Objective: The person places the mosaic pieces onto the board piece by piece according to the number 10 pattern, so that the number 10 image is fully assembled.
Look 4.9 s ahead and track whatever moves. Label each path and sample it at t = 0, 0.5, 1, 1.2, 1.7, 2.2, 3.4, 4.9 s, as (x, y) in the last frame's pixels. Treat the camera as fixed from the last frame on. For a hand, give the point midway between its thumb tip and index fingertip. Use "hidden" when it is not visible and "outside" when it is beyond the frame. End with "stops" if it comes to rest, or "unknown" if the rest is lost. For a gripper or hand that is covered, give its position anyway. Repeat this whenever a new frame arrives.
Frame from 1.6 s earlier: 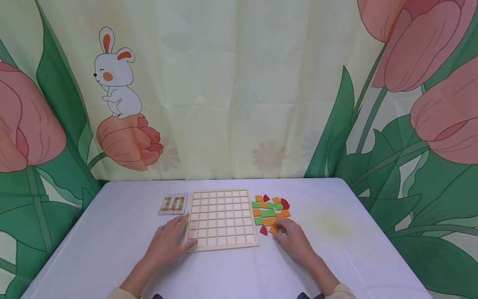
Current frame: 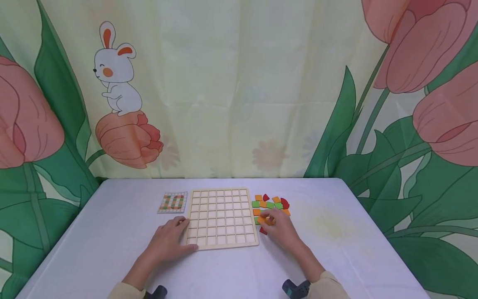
orange square mosaic tile: (261, 220) (252, 215) (242, 213) (238, 212) (229, 208) (223, 206) (211, 204) (195, 199)
right hand: (262, 221) (253, 216) (244, 214) (240, 212) (230, 208) (226, 207) (213, 205) (198, 200)

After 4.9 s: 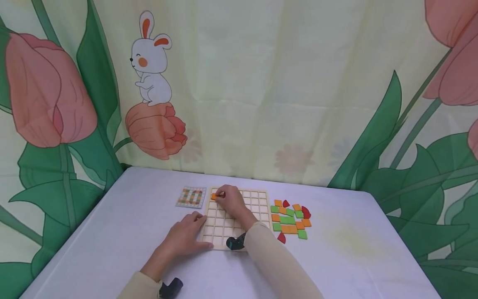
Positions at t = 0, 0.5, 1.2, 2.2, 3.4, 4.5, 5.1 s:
green square mosaic tile: hidden hidden hidden (275, 210) (273, 210) (269, 208) (258, 207)
right hand: (217, 198) (216, 201) (225, 203) (269, 213) (273, 209) (271, 209) (259, 208)

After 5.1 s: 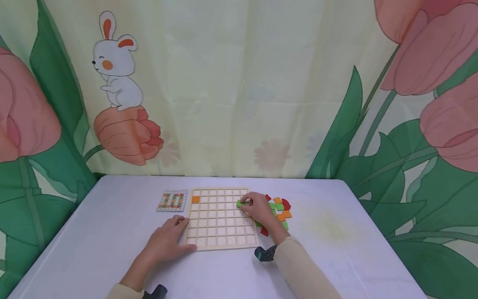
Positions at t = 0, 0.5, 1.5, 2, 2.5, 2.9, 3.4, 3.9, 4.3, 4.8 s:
green square mosaic tile: (240, 204) (232, 204) (214, 202) (208, 200) stops
right hand: (242, 205) (235, 205) (218, 204) (211, 203) (208, 201) (206, 200) (208, 200) (221, 203) (238, 203) (253, 204)

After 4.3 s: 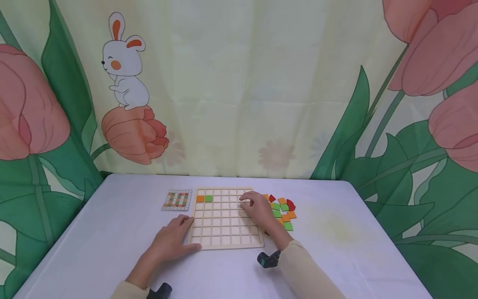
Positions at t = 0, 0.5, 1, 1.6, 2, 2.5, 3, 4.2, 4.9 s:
orange square mosaic tile: (269, 206) (269, 205) (269, 205) (269, 205) (269, 205) (267, 204) (256, 204) (235, 205) (224, 205)
right hand: (242, 203) (257, 204) (267, 205) (271, 206) (271, 206) (268, 205) (257, 204) (237, 207) (227, 207)

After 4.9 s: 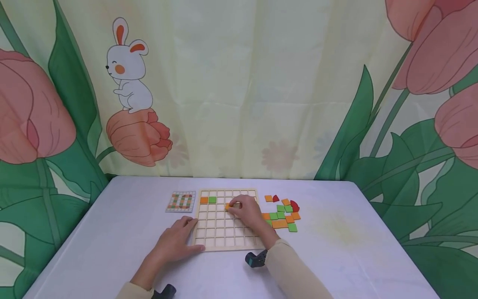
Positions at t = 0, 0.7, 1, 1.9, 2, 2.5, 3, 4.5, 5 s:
orange square mosaic tile: (228, 206) (218, 208) (216, 207) (211, 206) stops
right hand: (230, 209) (221, 211) (218, 211) (213, 211) (214, 212) (216, 209) (228, 209) (272, 216) (271, 216)

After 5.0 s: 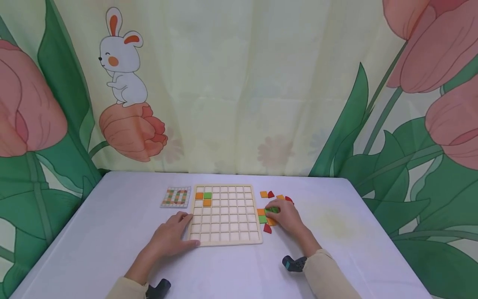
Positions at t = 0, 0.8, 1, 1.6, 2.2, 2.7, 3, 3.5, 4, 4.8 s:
green square mosaic tile: (268, 210) (267, 208) (261, 208) (246, 209) (231, 210) (219, 211) (212, 211) (207, 210) stops
right hand: (267, 212) (267, 209) (261, 209) (245, 210) (232, 212) (220, 213) (213, 214) (208, 213) (209, 213) (212, 210)

